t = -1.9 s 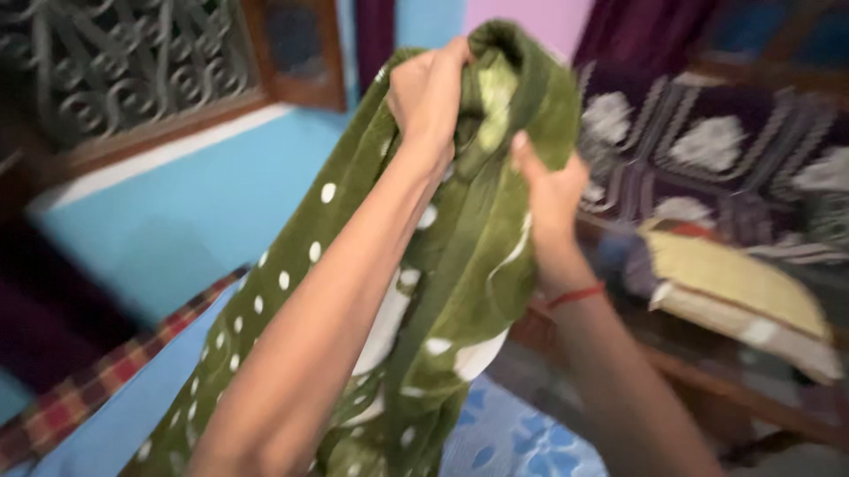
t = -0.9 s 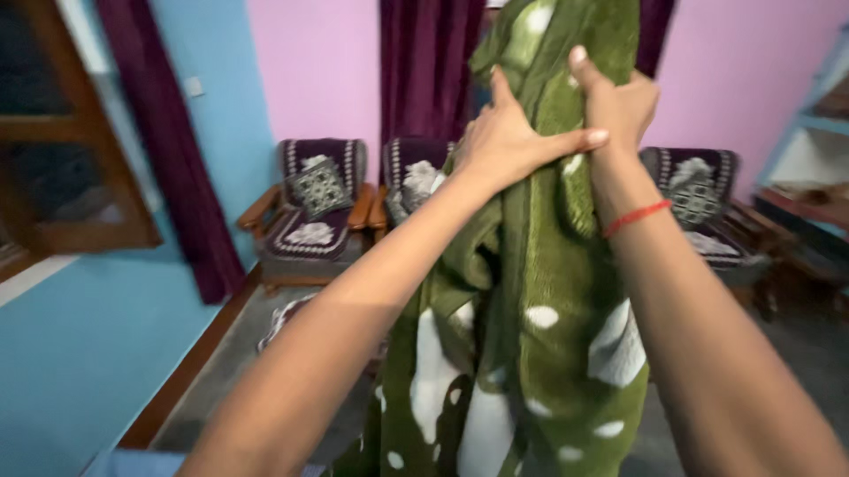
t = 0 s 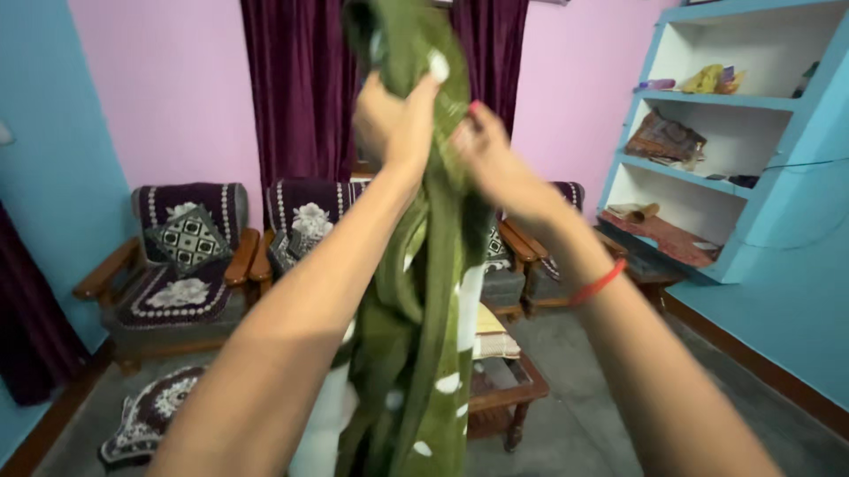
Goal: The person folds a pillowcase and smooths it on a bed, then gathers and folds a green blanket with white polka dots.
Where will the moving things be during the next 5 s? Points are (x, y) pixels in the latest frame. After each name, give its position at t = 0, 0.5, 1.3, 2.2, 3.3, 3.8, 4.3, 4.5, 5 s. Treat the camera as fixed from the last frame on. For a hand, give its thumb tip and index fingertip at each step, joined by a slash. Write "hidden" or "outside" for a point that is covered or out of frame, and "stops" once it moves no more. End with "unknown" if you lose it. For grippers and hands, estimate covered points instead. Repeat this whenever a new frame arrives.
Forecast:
green blanket with white polka dots: (418, 278) (446, 225) (460, 123) (393, 99) (493, 163) (475, 171) (472, 200) (443, 189) (396, 138)
left hand: (435, 75)/(408, 74) (452, 32)/(415, 37) outside (457, 138)/(446, 114) outside outside/(396, 10) (506, 228)/(473, 223) (429, 216)/(426, 229) (386, 87)/(385, 99)
right hand: (471, 112)/(472, 97) (446, 172)/(499, 86) (423, 271)/(459, 234) outside outside outside unknown

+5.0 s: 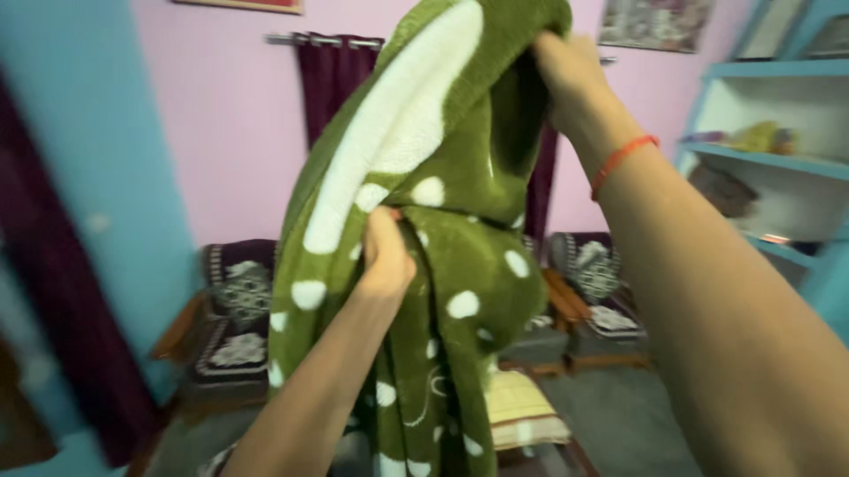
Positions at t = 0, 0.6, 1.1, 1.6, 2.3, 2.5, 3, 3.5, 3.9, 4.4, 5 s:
green blanket with white polka dots: (418, 252) (386, 330) (368, 386) (364, 383) (339, 409) (315, 424) outside outside hidden hidden hidden
left hand: (408, 198)/(407, 203) (366, 270)/(368, 271) (317, 307)/(323, 309) (305, 323)/(317, 330) (273, 363)/(283, 368) (245, 396)/(253, 397) outside unknown
right hand: (522, 27)/(518, 24) (480, 142)/(478, 142) (441, 174)/(443, 163) (437, 180)/(439, 179) (405, 237)/(402, 235) (365, 252)/(367, 251) (233, 335)/(244, 325) outside unknown

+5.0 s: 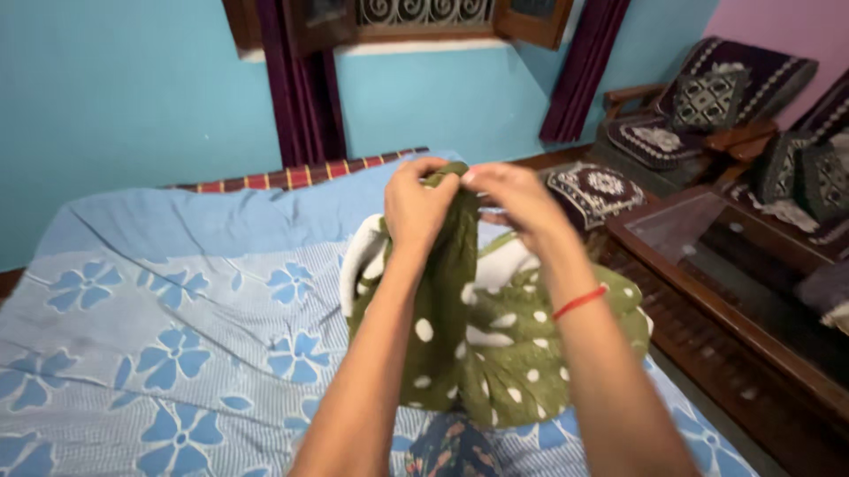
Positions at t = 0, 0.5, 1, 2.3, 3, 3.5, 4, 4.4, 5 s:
green blanket with white polka dots: (478, 318) (509, 340) (463, 342) (496, 247) (462, 253) (493, 285) (495, 272) (475, 262) (515, 294)
left hand: (456, 178)/(448, 167) (410, 258)/(402, 246) (447, 264)/(431, 261) (503, 114)/(505, 1) (419, 23)/(417, 17) (530, 215)/(536, 115) (542, 109)/(517, 102) (451, 88)/(428, 102) (603, 205)/(593, 151)
right hand: (469, 180)/(465, 178) (435, 265)/(442, 256) (457, 256)/(464, 243) (547, 36)/(546, 22) (521, 263)/(529, 259) (571, 105)/(571, 116) (539, 161)/(544, 153) (579, 275)/(576, 286) (619, 103)/(603, 146)

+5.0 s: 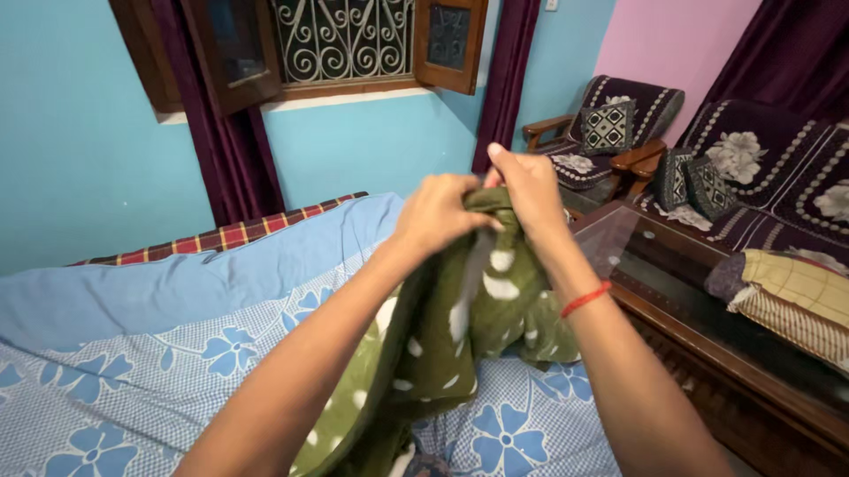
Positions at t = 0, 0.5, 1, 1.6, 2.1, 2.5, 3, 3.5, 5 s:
green blanket with white polka dots: (438, 331) (414, 334) (414, 338) (396, 338) (387, 339) (391, 343) (397, 347) (372, 312) (406, 365)
left hand: (499, 238)/(484, 192) (414, 190)/(402, 186) (418, 210)/(396, 200) (409, 166)/(410, 153) (361, 172)/(359, 160) (375, 186)/(375, 174) (358, 191)/(354, 181) (356, 117)/(350, 99) (409, 273)/(415, 226)
right hand: (495, 151)/(490, 187) (434, 251)/(460, 210) (475, 213)/(471, 228) (412, 171)/(426, 197) (414, 292)/(439, 274) (447, 318)/(457, 303) (483, 303)/(484, 293) (432, 139)/(425, 123) (454, 283)/(455, 297)

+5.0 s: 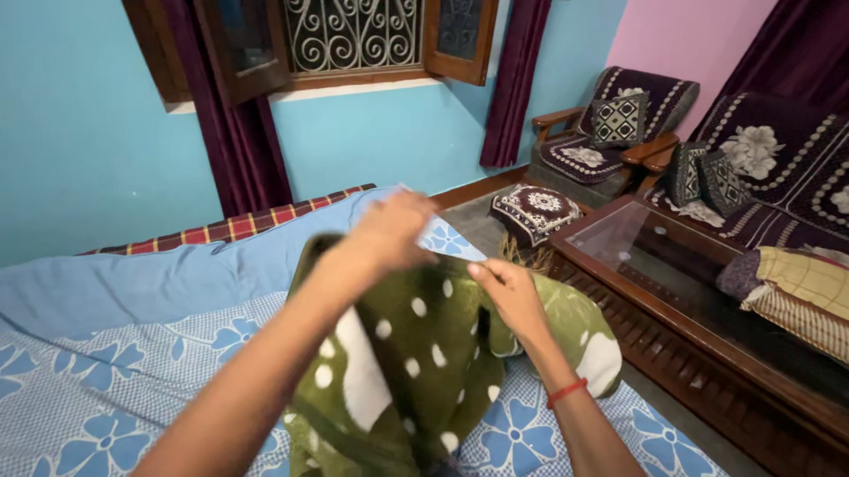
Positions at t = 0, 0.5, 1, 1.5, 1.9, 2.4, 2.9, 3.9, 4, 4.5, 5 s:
green blanket with white polka dots: (424, 351) (413, 352) (411, 365) (415, 414) (430, 393) (418, 374) (433, 385) (453, 369) (452, 364) (444, 371) (448, 341)
left hand: (429, 260)/(436, 212) (437, 253)/(424, 232) (368, 268)/(350, 268) (475, 364)/(443, 315) (420, 303)/(411, 291) (325, 259)/(304, 266) (407, 262)/(386, 210) (454, 167)/(439, 168) (462, 158)/(444, 158) (449, 142)/(430, 149) (387, 159)/(369, 171)
right hand: (475, 270)/(475, 285) (436, 218)/(452, 255) (443, 276)/(453, 313) (460, 284)/(465, 321) (484, 287)/(464, 328) (533, 298)/(522, 329) (440, 174)/(463, 236) (464, 251)/(468, 242) (465, 253)/(478, 246) (416, 328)/(445, 326) (566, 204)/(549, 221)

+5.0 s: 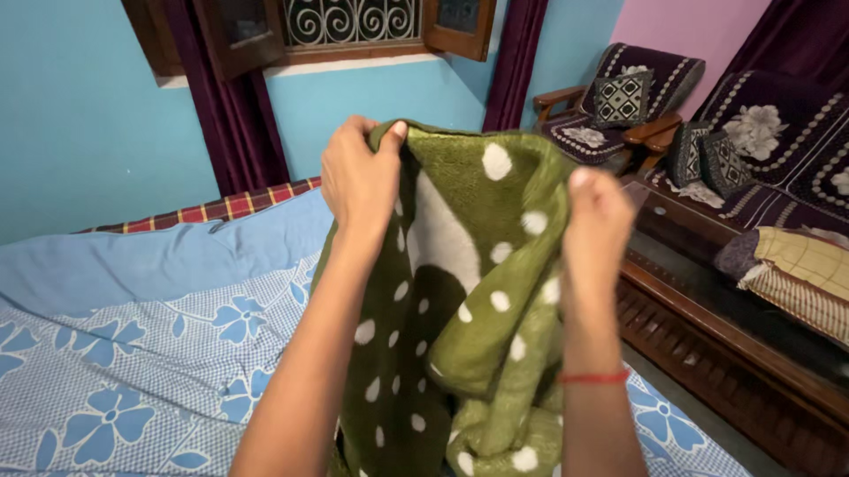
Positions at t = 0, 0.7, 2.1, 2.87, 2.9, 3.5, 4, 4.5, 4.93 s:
green blanket with white polka dots: (458, 311) (461, 309) (470, 284) (478, 287) (479, 282) (475, 297) (512, 283) (453, 274) (452, 282)
left hand: (397, 127)/(377, 140) (499, 114)/(458, 110) (493, 128)/(478, 143) (421, 159)/(417, 176) (422, 147)/(420, 165) (468, 131)/(479, 155) (393, 251)/(379, 274) (452, 82)/(454, 105) (422, 175)/(419, 193)
right hand: (578, 174)/(561, 191) (495, 142)/(479, 173) (526, 43)/(536, 93) (629, 34)/(633, 47) (616, 39)/(620, 47) (484, 150)/(497, 132) (679, 64)/(695, 61) (463, 140)/(481, 57) (515, 130)/(516, 119)

